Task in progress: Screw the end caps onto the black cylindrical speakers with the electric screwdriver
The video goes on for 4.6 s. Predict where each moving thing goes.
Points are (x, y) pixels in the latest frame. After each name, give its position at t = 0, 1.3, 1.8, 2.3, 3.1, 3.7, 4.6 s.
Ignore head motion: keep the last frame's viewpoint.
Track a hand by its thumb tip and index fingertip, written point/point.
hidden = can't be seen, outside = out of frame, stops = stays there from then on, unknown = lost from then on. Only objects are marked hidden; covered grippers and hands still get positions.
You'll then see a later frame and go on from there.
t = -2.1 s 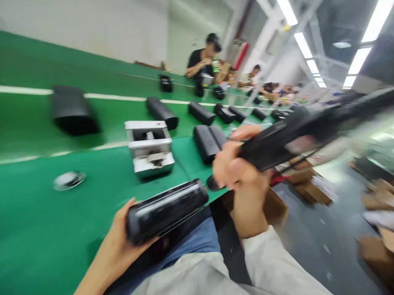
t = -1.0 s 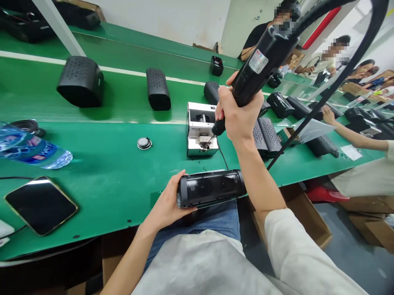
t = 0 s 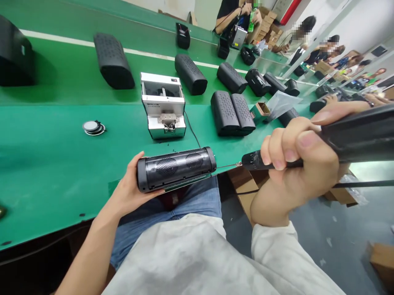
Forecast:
black electric screwdriver: (329, 143) hidden hidden (239, 155) (239, 151) (240, 155) (237, 156)
black cylindrical speaker: (177, 170) (184, 173) (152, 180) (34, 35) (117, 61) stops
small round silver and black disc: (94, 128) (94, 128) (94, 128) (94, 128) (87, 128) (165, 157) (158, 145)
left hand: (161, 185)/(142, 152) (167, 204)/(143, 154) (77, 229)/(126, 190) (46, 63)/outside (104, 127)/(85, 119) (169, 161)/(172, 153) (164, 148)/(160, 140)

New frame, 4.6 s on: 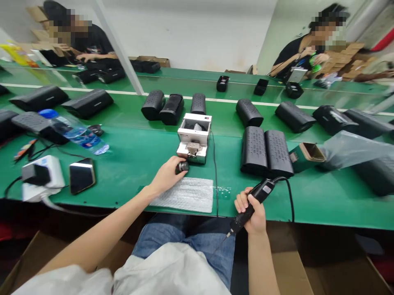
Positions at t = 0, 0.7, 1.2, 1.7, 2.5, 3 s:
black electric screwdriver: (252, 204) (251, 201) (254, 199) (249, 205) (349, 272) (202, 94)
black cylindrical speaker: (249, 113) (249, 113) (251, 106) (253, 99) (208, 168) (215, 193)
small round silver and black disc: (183, 166) (159, 156) (142, 149) stops
left hand: (184, 171)/(183, 163) (196, 113)/(191, 91) unknown
right hand: (248, 195)/(246, 194) (249, 191)/(244, 189) (250, 191)/(243, 191) (247, 191)/(244, 190) (326, 260)/(325, 233) (176, 88)/(190, 85)

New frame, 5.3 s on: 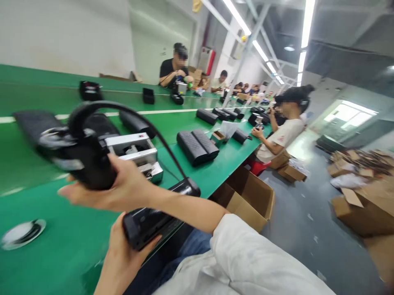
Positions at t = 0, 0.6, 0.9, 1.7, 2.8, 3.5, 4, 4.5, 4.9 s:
black electric screwdriver: (83, 157) (151, 107) (149, 108) (150, 116) (160, 114) (148, 138) (156, 122) (186, 107) (163, 108)
black cylindrical speaker: (161, 213) (169, 208) stops
right hand: (54, 217)/(77, 182) (114, 115)/(136, 120) (118, 118)/(134, 123) (126, 121)/(137, 124) (133, 114)/(142, 118) (130, 137)/(135, 131) (130, 142)/(138, 133) (167, 96)/(171, 99) (134, 111)/(148, 114)

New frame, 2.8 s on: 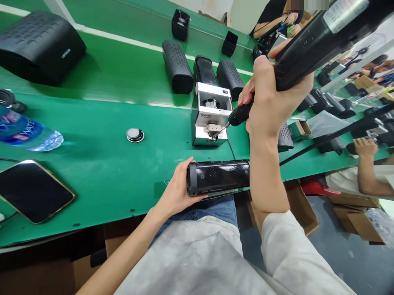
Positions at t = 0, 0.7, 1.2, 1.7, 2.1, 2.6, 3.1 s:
black electric screwdriver: (305, 56) (312, 88) (366, 54) (383, 50) (381, 26) (324, 35) (311, 36)
right hand: (267, 44)/(263, 60) (270, 78)/(291, 69) (262, 88)/(284, 75) (351, 15)/(352, 26) (296, 28)/(311, 43) (261, 40)/(267, 58) (260, 34)/(264, 53)

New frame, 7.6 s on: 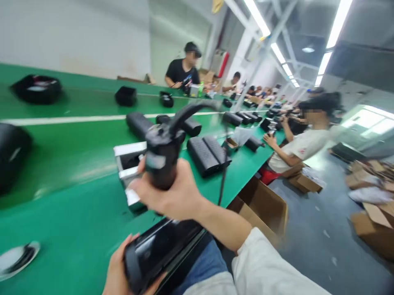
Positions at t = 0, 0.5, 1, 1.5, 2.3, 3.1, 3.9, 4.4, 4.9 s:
black electric screwdriver: (162, 160) (160, 170) (175, 168) (169, 123) (153, 121) (195, 158) (193, 168) (192, 166) (165, 124)
black cylindrical speaker: (165, 248) (168, 243) (171, 238) (178, 234) stops
right hand: (118, 197)/(146, 177) (115, 212)/(155, 192) (116, 215)/(145, 179) (115, 131)/(149, 135) (106, 133)/(141, 131) (181, 154)/(187, 148) (167, 183)/(185, 175) (168, 183)/(179, 172) (125, 134)/(148, 129)

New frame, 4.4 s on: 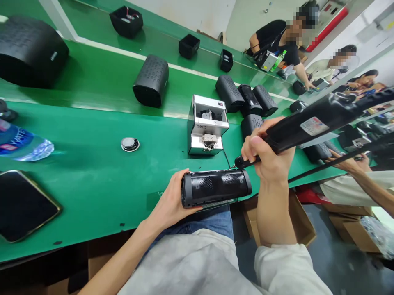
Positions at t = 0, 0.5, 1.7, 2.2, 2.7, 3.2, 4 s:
black electric screwdriver: (295, 131) (297, 67) (363, 119) (355, 122) (308, 140) (322, 138) (286, 76)
right hand: (255, 139)/(267, 133) (254, 64)/(260, 74) (315, 111)/(336, 109) (310, 112)/(335, 108) (262, 141)/(279, 139) (316, 115)/(315, 101) (245, 72)/(249, 75)

